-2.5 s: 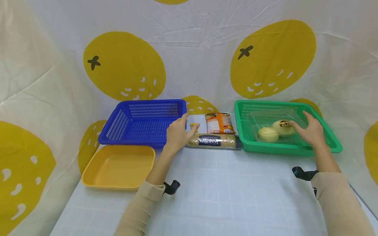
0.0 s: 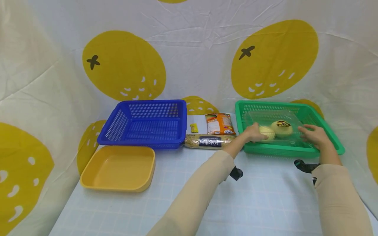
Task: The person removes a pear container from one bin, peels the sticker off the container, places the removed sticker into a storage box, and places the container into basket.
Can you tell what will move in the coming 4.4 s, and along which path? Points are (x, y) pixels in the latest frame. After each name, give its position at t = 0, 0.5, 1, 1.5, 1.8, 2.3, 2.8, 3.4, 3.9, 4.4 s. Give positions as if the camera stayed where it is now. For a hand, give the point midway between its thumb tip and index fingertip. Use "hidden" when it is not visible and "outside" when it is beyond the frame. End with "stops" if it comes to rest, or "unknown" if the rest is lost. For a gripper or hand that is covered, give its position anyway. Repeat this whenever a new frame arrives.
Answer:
clear plastic container of pears: (276, 128) (277, 128) (279, 120) (274, 115) (271, 117) (264, 122) (254, 127) (240, 132) (228, 142) (212, 154)
black and gold sticker: (283, 123) (285, 123) (288, 117) (284, 111) (280, 113) (271, 119) (262, 125) (248, 130) (235, 140) (220, 152)
left hand: (264, 131) (263, 129) (262, 119) (253, 115) (247, 116) (236, 122) (224, 128) (208, 135) (195, 145) (182, 159)

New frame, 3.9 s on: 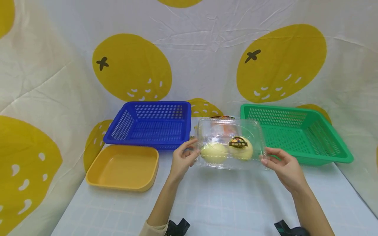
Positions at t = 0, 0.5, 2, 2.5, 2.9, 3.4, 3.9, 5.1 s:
clear plastic container of pears: (231, 144) (215, 156) (214, 171) stops
black and gold sticker: (238, 143) (223, 154) (221, 171) stops
left hand: (198, 147) (185, 160) (185, 176) (184, 174) (190, 165) (212, 161) (219, 163) (220, 166)
right hand: (264, 157) (248, 170) (246, 187) (244, 184) (244, 184) (244, 183) (243, 175) (241, 171)

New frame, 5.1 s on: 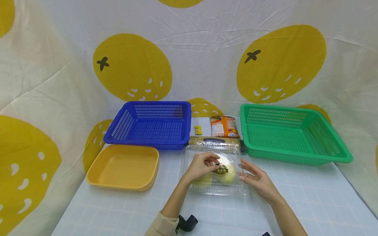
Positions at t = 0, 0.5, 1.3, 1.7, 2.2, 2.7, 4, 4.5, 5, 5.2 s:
black and gold sticker: (221, 169) (221, 169) (220, 169) (220, 169) (220, 169) (218, 167) (133, 171) (125, 168) stops
left hand: (220, 165) (219, 165) (218, 166) (217, 167) (216, 167) (214, 165) (126, 171) (119, 167) stops

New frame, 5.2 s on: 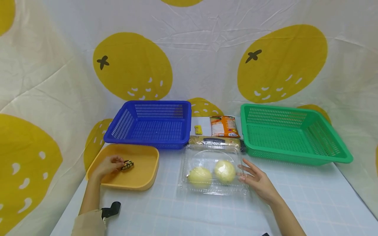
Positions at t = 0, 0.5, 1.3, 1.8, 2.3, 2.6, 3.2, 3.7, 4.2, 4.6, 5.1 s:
left hand: (121, 166) (120, 166) (121, 167) (122, 167) (130, 155) (148, 155) (178, 168) (184, 170) (184, 172) (181, 171) (178, 166)

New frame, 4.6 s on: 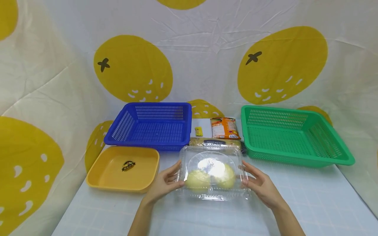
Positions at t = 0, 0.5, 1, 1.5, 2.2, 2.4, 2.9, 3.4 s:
clear plastic container of pears: (212, 172) (211, 168) (204, 153) (192, 135) (171, 119) (166, 117) (156, 118) hidden
left hand: (181, 173) (178, 168) (170, 150) (160, 133) (144, 116) (139, 114) (130, 114) unknown
right hand: (244, 173) (246, 170) (237, 153) (221, 134) (198, 115) (191, 112) (176, 113) unknown

